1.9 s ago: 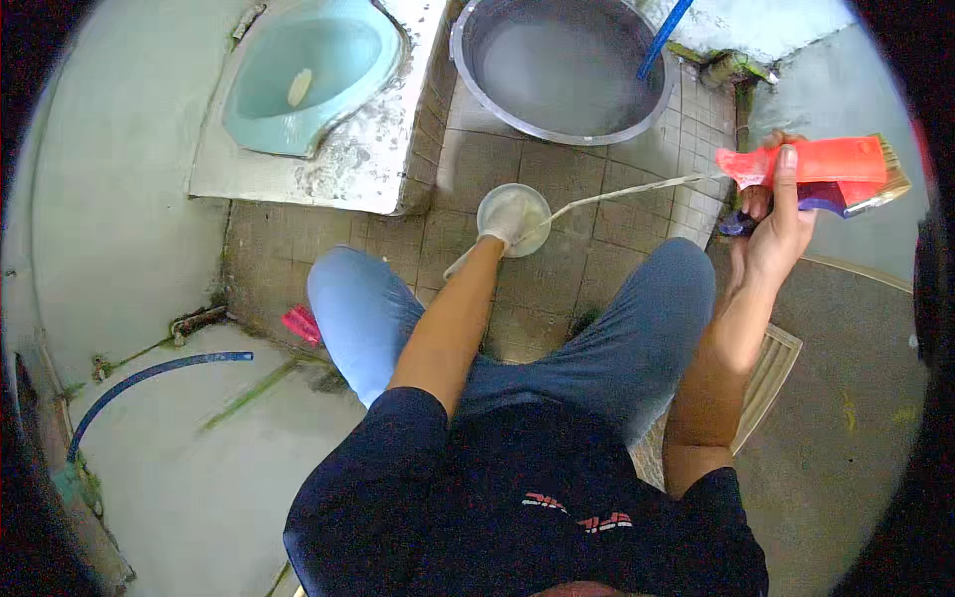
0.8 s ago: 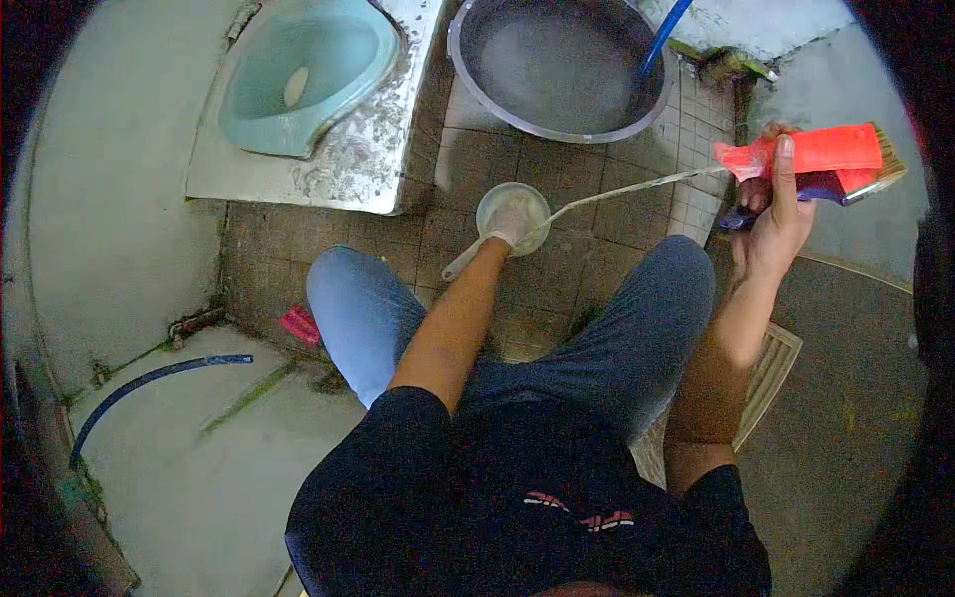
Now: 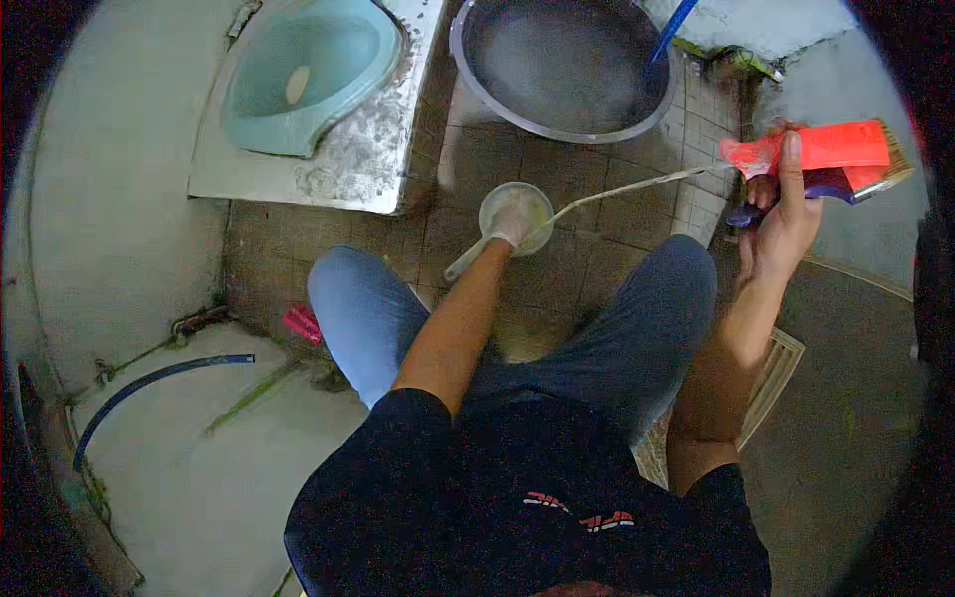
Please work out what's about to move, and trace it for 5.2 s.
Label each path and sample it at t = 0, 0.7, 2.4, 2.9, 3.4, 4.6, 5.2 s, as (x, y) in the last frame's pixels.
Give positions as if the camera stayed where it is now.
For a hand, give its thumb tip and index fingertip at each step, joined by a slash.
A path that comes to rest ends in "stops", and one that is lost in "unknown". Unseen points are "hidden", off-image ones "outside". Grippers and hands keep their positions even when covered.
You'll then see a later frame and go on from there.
white plastic water dipper: (515, 219) (515, 219) (515, 219) (515, 219) (516, 218) (404, 153) (257, 73)
red-handled paint roller and paintbrush bunch: (774, 155) (790, 175) hidden hidden (855, 244) (862, 253) (851, 274)
left hand: (532, 205)/(525, 199) (522, 199)/(531, 206) (569, 436)/(597, 413) (503, 428)/(577, 394) (492, 233)/(466, 216) (362, 207)/(377, 222) (245, 104)/(240, 112)
right hand: (793, 138)/(785, 128) (814, 156)/(807, 141) unknown

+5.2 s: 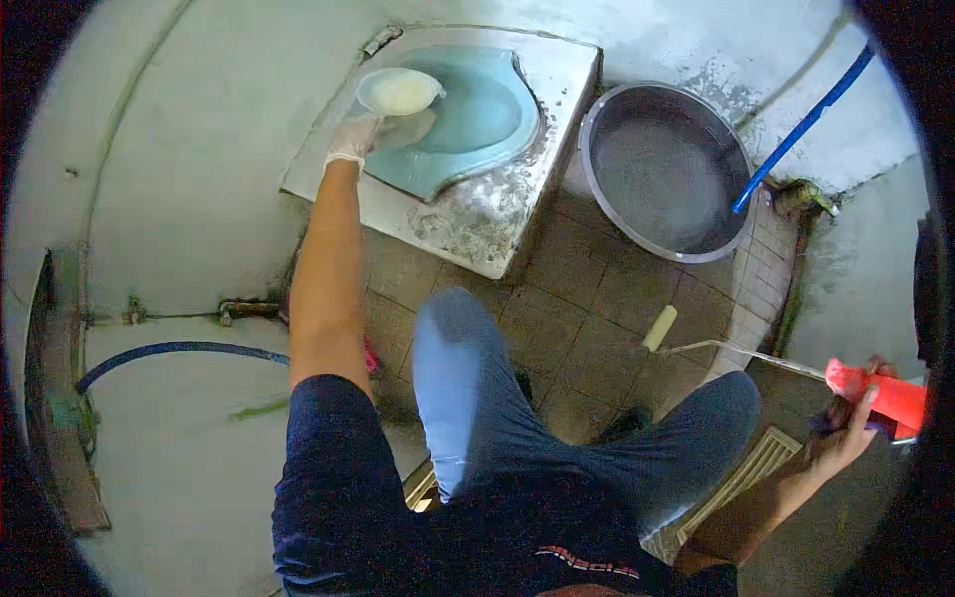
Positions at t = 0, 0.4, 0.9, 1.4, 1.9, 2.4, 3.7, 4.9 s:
white plastic water dipper: (400, 101) (406, 105) (399, 100) (378, 82) (629, 103) (658, 182) (385, 80) (345, 72)
red-handled paint roller and paintbrush bunch: (861, 387) (853, 393) (843, 389) (838, 391) (825, 384) (820, 407) (822, 385) (817, 374)
left hand: (382, 127)/(372, 133) (394, 114)/(379, 120) (393, 106)/(379, 113) (372, 114)/(365, 116) (603, 135)/(598, 134) (647, 199)/(637, 186) (357, 95)/(367, 104) (354, 114)/(352, 108)
right hand: (873, 391)/(882, 370) (863, 393)/(877, 374) (855, 385)/(863, 367) (853, 392)/(863, 369) (833, 380)/(844, 367) (830, 405)/(836, 392) (832, 380)/(840, 361) (829, 371)/(838, 353)

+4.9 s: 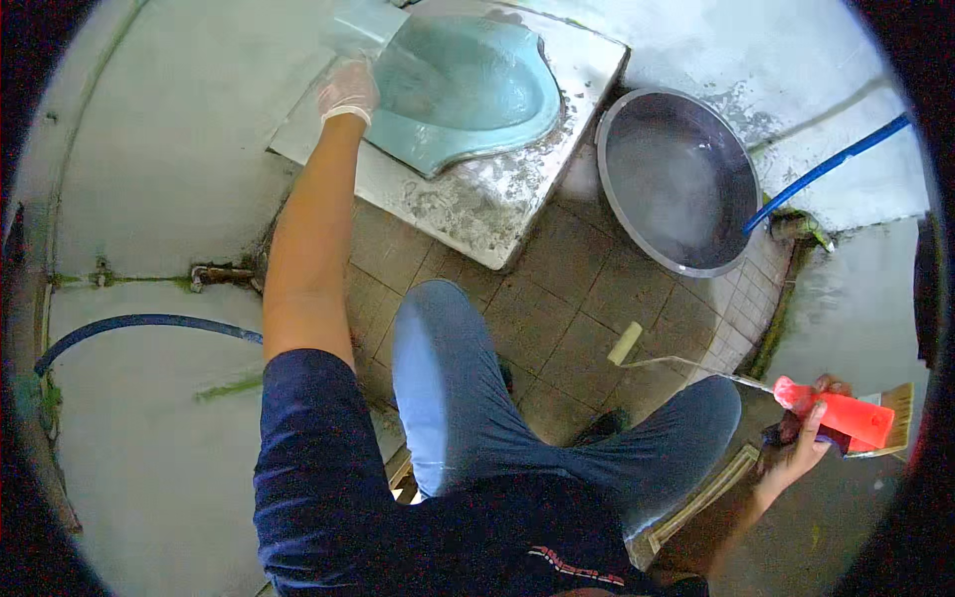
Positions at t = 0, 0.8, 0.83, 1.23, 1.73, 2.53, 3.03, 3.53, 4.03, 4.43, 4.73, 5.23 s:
white plastic water dipper: (363, 27) (651, 304) (643, 313) (632, 304) (646, 310) (646, 310) (636, 308) (692, 176) (663, 193) (721, 221) (685, 300) (635, 311)
red-handled paint roller and paintbrush bunch: (810, 404) (866, 457) (866, 458) (854, 454) (824, 392) (844, 366) (880, 421) (864, 421) (816, 430) (849, 438) (870, 436) (874, 427)
left hand: (362, 74)/(360, 68) (596, 300)/(561, 301) (597, 315)/(562, 313) (595, 321)/(578, 333) (604, 294)/(604, 298) (636, 295)/(631, 298) (615, 328)/(587, 334) (643, 206)/(628, 191) (663, 225)/(657, 219) (672, 224)/(658, 243) (622, 287)/(596, 299) (602, 312)/(581, 320)
right hand: (822, 403)/(830, 387) (876, 467)/(885, 443) (877, 470)/(886, 445) (866, 462)/(876, 440) (841, 388)/(845, 374) (859, 357)/(858, 346) (893, 423)/(889, 406) (880, 423)/(883, 405) (830, 428)/(838, 413) (862, 442)/(865, 426) (883, 434)/(886, 418) (886, 441)/(891, 417)

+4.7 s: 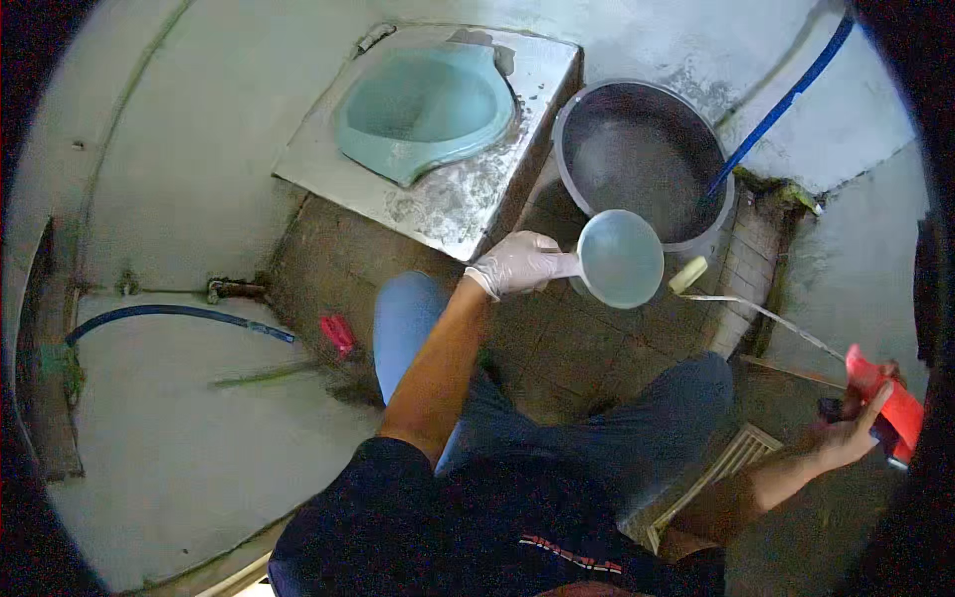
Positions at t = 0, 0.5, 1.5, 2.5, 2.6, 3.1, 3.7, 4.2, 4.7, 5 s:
white plastic water dipper: (619, 258) (602, 290) (584, 298) stops
red-handled paint roller and paintbrush bunch: (874, 388) (877, 377) (819, 288) (812, 289) (802, 291) (811, 309) (806, 313) (799, 312) (792, 320) (797, 325)
left hand: (573, 261)/(552, 276) (576, 297)/(560, 309) (607, 294)/(601, 294) unknown
right hand: (888, 382)/(891, 366) (893, 389)/(896, 362) (832, 273)/(826, 265) (823, 274)/(811, 275) (809, 276)/(802, 274) (819, 295)/(810, 290) (813, 302)/(805, 304) (811, 299)/(803, 297) (805, 310)/(804, 303) (807, 314)/(805, 308)

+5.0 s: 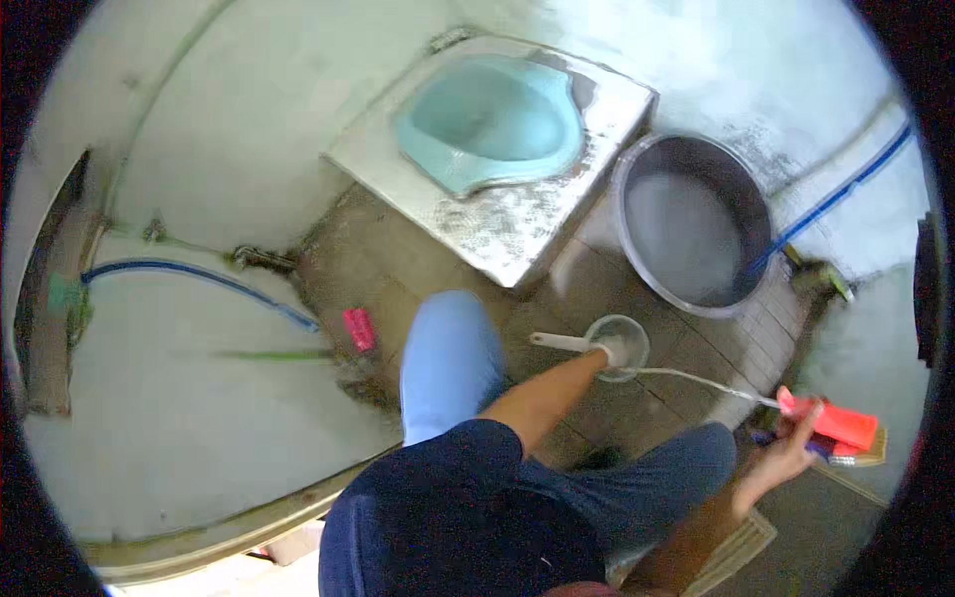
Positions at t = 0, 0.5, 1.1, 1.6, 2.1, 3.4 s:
left hand: (620, 360)/(626, 354) (621, 358)/(618, 354) (621, 352)/(622, 348) (624, 355)/(616, 352) (616, 355)/(616, 351) (607, 361)/(606, 359)

